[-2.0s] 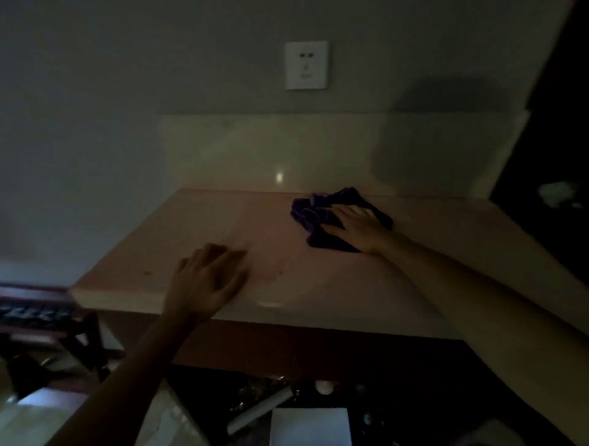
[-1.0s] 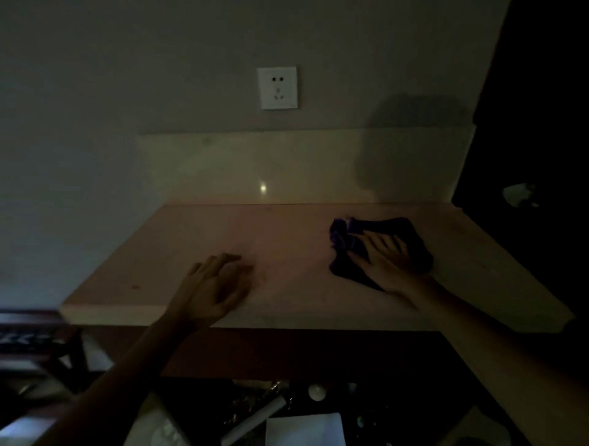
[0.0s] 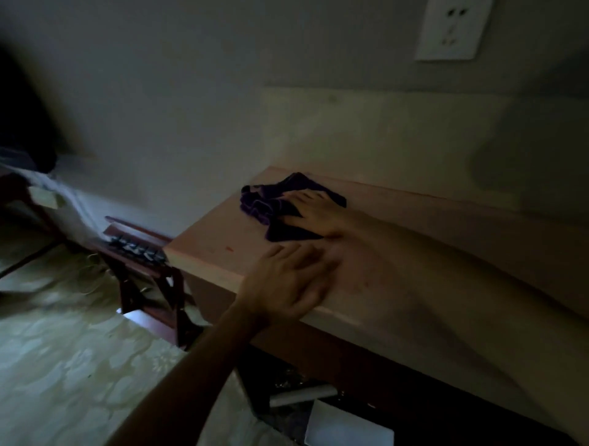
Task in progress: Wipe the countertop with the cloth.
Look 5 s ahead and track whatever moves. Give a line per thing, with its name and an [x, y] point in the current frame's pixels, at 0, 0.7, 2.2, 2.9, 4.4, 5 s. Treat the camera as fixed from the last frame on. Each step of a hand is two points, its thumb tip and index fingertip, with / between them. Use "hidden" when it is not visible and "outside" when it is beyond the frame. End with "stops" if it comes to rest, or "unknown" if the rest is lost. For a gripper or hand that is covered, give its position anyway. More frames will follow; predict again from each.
dark purple cloth: [289, 204] outside [219, 240] [522, 288] hidden hidden
left hand: [322, 280]/[333, 255] [322, 281]/[333, 254] [163, 237]/[169, 231] [458, 298]/[453, 277] outside outside
right hand: [282, 217]/[282, 198] outside [187, 263]/[187, 235] [511, 300]/[505, 267] outside outside

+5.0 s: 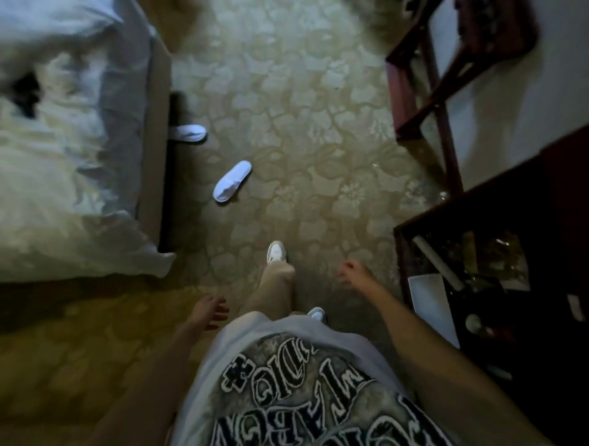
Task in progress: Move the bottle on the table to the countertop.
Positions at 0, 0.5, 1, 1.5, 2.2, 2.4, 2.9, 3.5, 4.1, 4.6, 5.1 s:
left hand: [223, 298]/[227, 305] [234, 166]/[238, 173] [228, 50]/[233, 53] outside outside outside outside outside outside outside outside
right hand: [339, 265]/[336, 268] [349, 186]/[350, 193] [337, 67]/[340, 78] outside outside outside outside outside outside outside outside

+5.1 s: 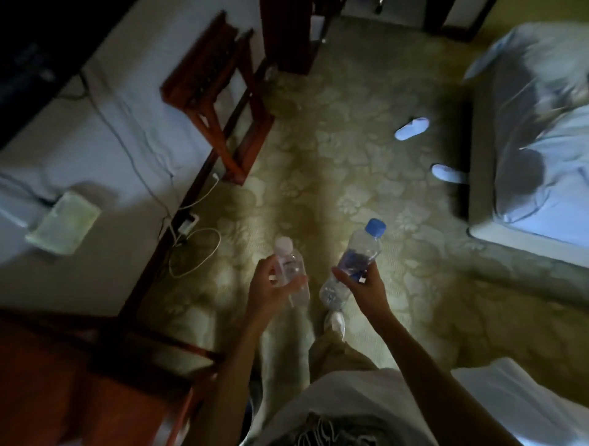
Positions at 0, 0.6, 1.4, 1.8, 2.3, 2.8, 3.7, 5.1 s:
clear bottle with white cap: [291, 273] [337, 96] outside outside outside outside outside outside
clear bottle with blue cap and blue label: [352, 264] [386, 111] outside outside outside outside outside outside
left hand: [306, 275]/[286, 258] [347, 90]/[333, 93] outside outside outside outside outside outside
right hand: [335, 271]/[351, 258] [375, 107]/[384, 108] outside outside outside outside outside outside

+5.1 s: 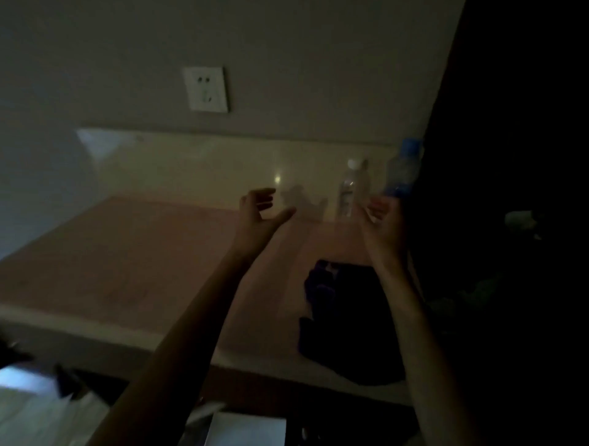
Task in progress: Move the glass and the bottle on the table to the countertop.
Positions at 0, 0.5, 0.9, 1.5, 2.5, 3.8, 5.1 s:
left hand: [293, 209]/[272, 193] outside outside outside outside outside unknown
right hand: [351, 202]/[369, 200] outside outside outside outside outside outside

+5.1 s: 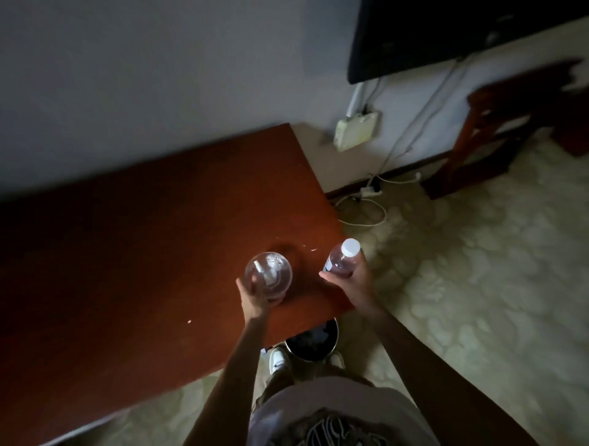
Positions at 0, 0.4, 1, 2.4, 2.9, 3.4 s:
clear bottle with white cap: [341, 261] [508, 325] outside outside outside outside
round clear glass: hidden [383, 273] outside outside outside outside
right hand: [322, 277]/[339, 256] [464, 320]/[496, 319] outside outside outside outside

